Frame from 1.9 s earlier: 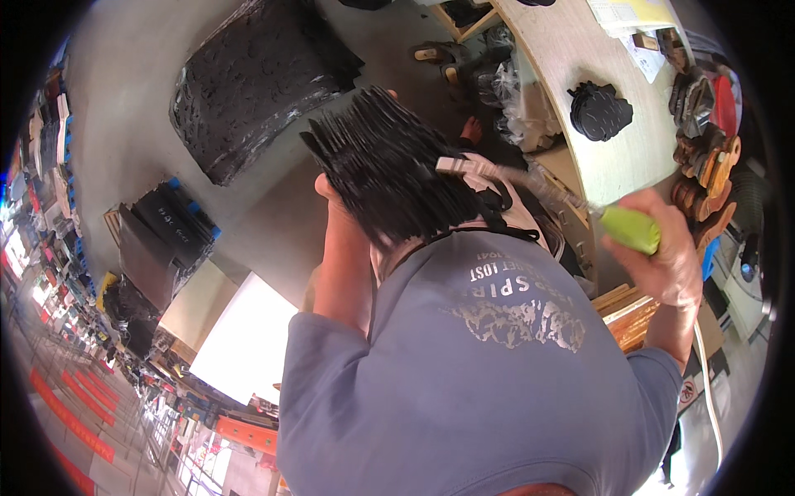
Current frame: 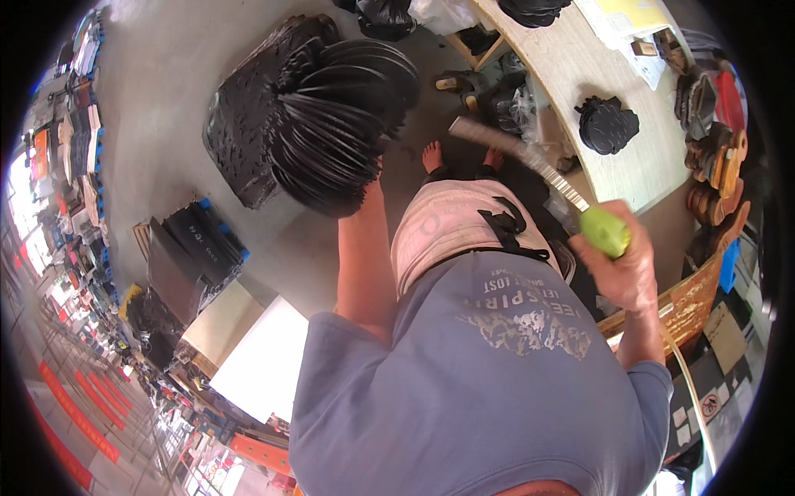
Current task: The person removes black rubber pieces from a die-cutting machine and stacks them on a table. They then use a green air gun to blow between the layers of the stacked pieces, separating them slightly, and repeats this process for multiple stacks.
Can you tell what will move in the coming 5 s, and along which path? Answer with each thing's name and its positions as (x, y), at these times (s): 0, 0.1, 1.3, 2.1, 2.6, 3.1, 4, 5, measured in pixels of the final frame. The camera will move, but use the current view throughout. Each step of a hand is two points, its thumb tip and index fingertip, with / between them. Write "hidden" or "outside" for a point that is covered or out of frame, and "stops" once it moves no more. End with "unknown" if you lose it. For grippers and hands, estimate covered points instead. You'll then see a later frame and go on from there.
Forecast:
thick stack of black rubber sole pieces: (338, 124) (337, 127) (457, 230) (447, 228) (365, 138) (376, 40) (372, 59) (377, 31)
green air gun: (604, 231) (590, 241) (656, 166) (635, 156) (618, 181) (584, 204) (579, 214) (580, 198)
left hand: (295, 163)/(307, 109) (295, 166)/(308, 109) (429, 269)/(476, 185) (417, 266)/(459, 188) (331, 130)/(353, 86) (297, 78)/(331, 25) (300, 106)/(336, 55) (288, 50)/(327, 7)
right hand: (573, 243)/(586, 214) (567, 253)/(574, 227) (658, 214)/(635, 153) (642, 187)/(620, 134) (597, 209)/(599, 178) (559, 215)/(572, 189) (561, 226)/(569, 202) (561, 212)/(569, 184)

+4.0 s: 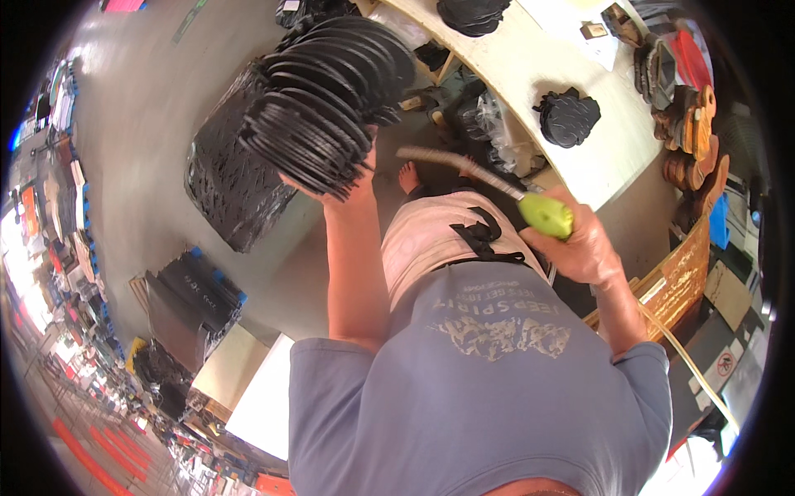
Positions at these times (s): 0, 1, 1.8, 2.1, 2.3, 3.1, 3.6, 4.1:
thick stack of black rubber sole pieces: (323, 105) (323, 77) (341, 112) (346, 129) (362, 128) (528, 146) (584, 142) (585, 164)
green air gun: (545, 216) (544, 200) (582, 185) (578, 192) (583, 197) hidden hidden hidden
left hand: (265, 160)/(289, 107) (245, 109)/(274, 61) (269, 124)/(305, 79) (290, 133)/(329, 79) (304, 136)/(338, 87) (518, 108)/(516, 99) (541, 112)/(543, 92) (561, 152)/(592, 115)
right hand: (530, 231)/(533, 206) (527, 217)/(530, 189) (560, 207)/(563, 182) (562, 214)/(563, 187) (570, 219)/(567, 199) (541, 168)/(534, 116) (620, 146)/(570, 126) (597, 159)/(593, 136)

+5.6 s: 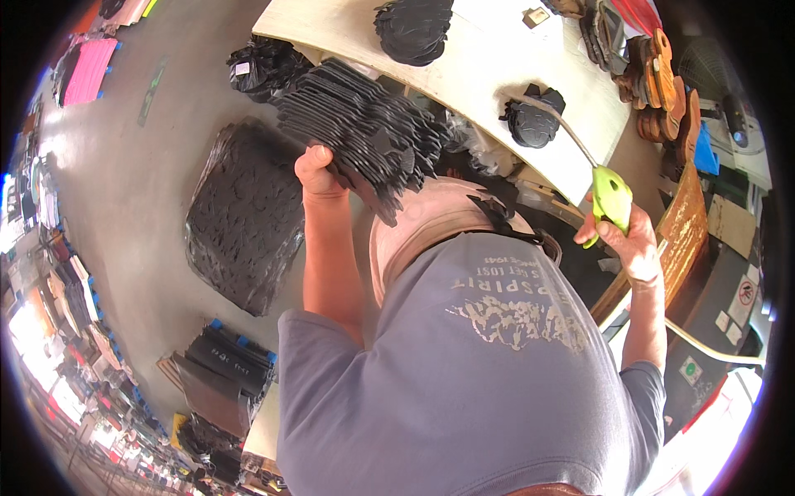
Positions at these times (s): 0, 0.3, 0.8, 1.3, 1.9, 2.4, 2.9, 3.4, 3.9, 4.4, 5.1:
thick stack of black rubber sole pieces: (363, 134) (347, 160) (341, 171) (315, 163) (311, 138) (362, 161) (389, 177) (402, 201) (406, 182) (400, 153) (489, 182)
green air gun: (611, 198) (589, 223) (586, 242) (564, 245) (557, 236) (601, 215) (610, 197) (587, 227) (588, 227) (575, 244) hidden
left hand: (323, 150)/(347, 103) (322, 186)/(332, 133) (296, 198)/(317, 137) (259, 185)/(298, 139) (259, 162)/(285, 119) (320, 184)/(338, 131) (359, 204)/(372, 130) (372, 221)/(393, 150) (371, 201)/(387, 128) (369, 160)/(379, 112) (495, 177)/(491, 131)
right hand: (592, 229)/(585, 211) (561, 244)/(561, 217) (558, 259)/(557, 227) (532, 275)/(531, 249) (521, 270)/(519, 240) (568, 244)/(561, 212) (573, 225)/(571, 198) (574, 251)/(570, 216) (575, 244)/(569, 213) (566, 263)/(566, 236) (530, 144)/(524, 61)

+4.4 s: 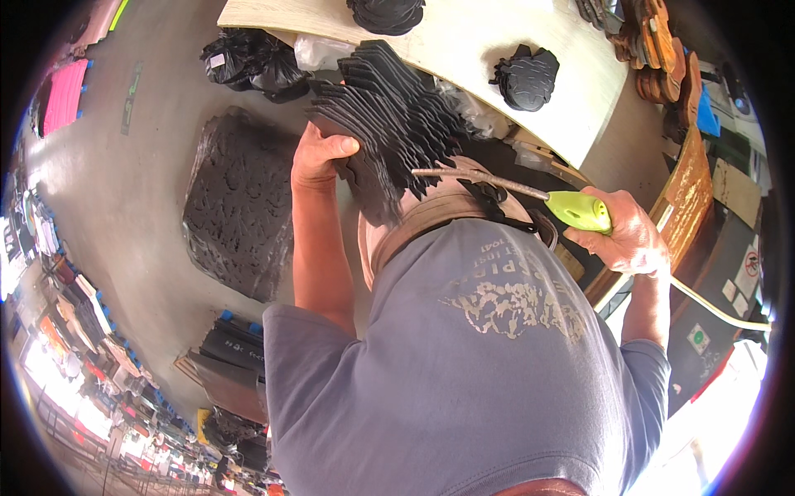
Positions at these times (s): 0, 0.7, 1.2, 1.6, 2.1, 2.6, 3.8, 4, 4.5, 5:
thick stack of black rubber sole pieces: (385, 130) (495, 149) (506, 163) (524, 105) (495, 83) outside outside stops
green air gun: (579, 211) hidden hidden hidden hidden hidden hidden (613, 204) stops
smaller stack of black rubber sole pieces: (527, 77) (527, 77) (527, 77) (527, 77) (527, 77) (527, 77) (527, 77) (529, 94) (520, 85) (516, 89)
left hand: (351, 143)/(358, 90) (489, 150)/(481, 98) (511, 145)/(491, 100) (525, 125)/(481, 69) (390, 99)/(409, 60) outside outside outside (518, 77)/(489, 61) (523, 82)/(502, 69)
right hand: (570, 237)/(569, 208) (525, 116)/(512, 23) (488, 130)/(482, 48) (529, 165)/(522, 68) (500, 124)/(490, 41) outside (544, 76)/(570, 76) (540, 95)/(557, 112) (523, 92)/(539, 98) (524, 94)/(536, 93)

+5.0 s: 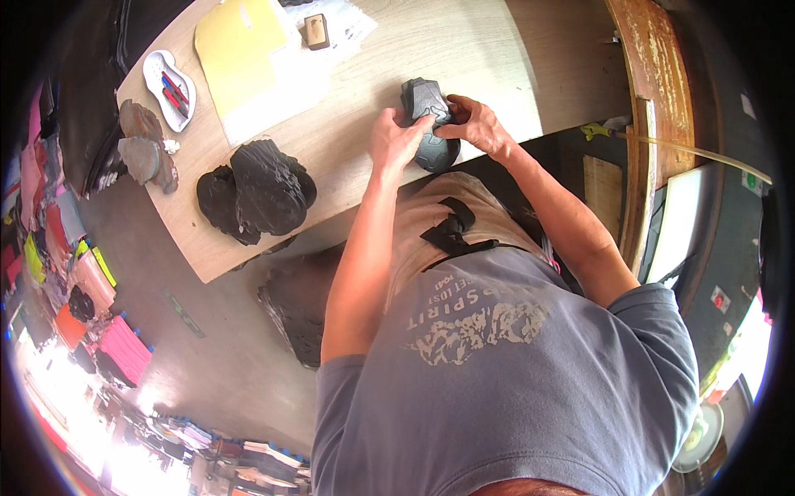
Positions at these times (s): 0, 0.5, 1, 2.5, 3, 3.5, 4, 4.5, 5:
green air gun: (595, 129) (595, 129) (595, 129) (595, 129) (595, 129) (595, 129) (564, 145) (516, 171) (466, 287)
smaller stack of black rubber sole pieces: (430, 124) (417, 117) (409, 118) (448, 146) (505, 240) (486, 276) (400, 262) (362, 269) (308, 328)
left hand: (428, 117)/(403, 115) (405, 119)/(403, 102) (400, 138)/(377, 81) (412, 144)/(421, 125) (477, 214)/(478, 186) (482, 255)/(481, 216) (376, 262)/(382, 222) (366, 287)/(326, 267) (294, 354)/(285, 335)
right hand: (438, 132)/(448, 100) (428, 142)/(439, 102) (434, 133)/(426, 100) (479, 163)/(461, 137) (470, 171)/(445, 186) (452, 180)/(462, 199) (574, 108)/(578, 97) (535, 179)/(539, 173) (476, 289)/(465, 266)

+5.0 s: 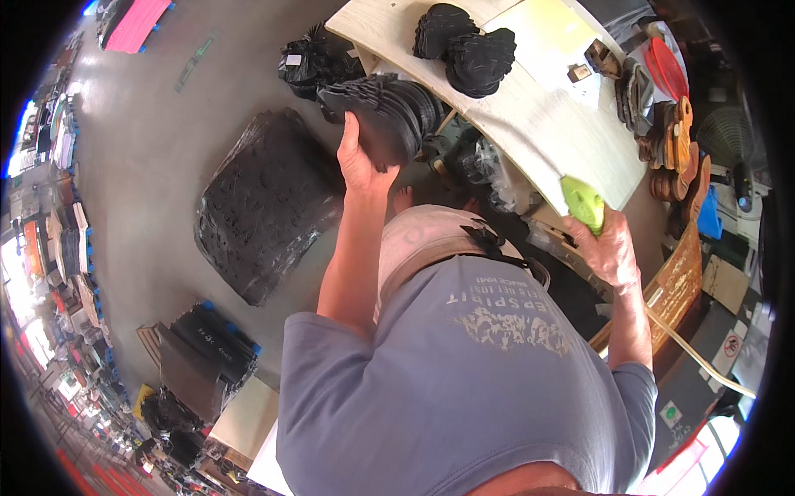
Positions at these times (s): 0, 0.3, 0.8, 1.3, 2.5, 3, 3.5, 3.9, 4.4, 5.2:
green air gun: (583, 203) (556, 234) (567, 225) (568, 222) (581, 229) (594, 211) (575, 222) (572, 223) (583, 238) (591, 220)
smaller stack of black rubber sole pieces: (385, 118) (384, 104) (392, 102) (386, 99) (395, 171) (405, 184) (413, 161) (411, 147) (417, 147) (392, 112)
left hand: (341, 114)/(366, 96) (332, 109)/(358, 84) (324, 109)/(355, 75) (325, 97)/(363, 63) (362, 172)/(381, 139) (376, 198)/(401, 158) (391, 151)/(406, 141) (383, 130)/(399, 128) (387, 123)/(402, 122) (333, 90)/(383, 70)
right hand: (561, 226)/(565, 209) (552, 246)/(553, 222) (544, 249)/(548, 224) (546, 245)/(549, 221) (571, 249)/(569, 220) (572, 245)/(570, 214) (568, 245)/(567, 219) (565, 242)/(568, 220) (564, 263)/(564, 239) (563, 246)/(565, 220)

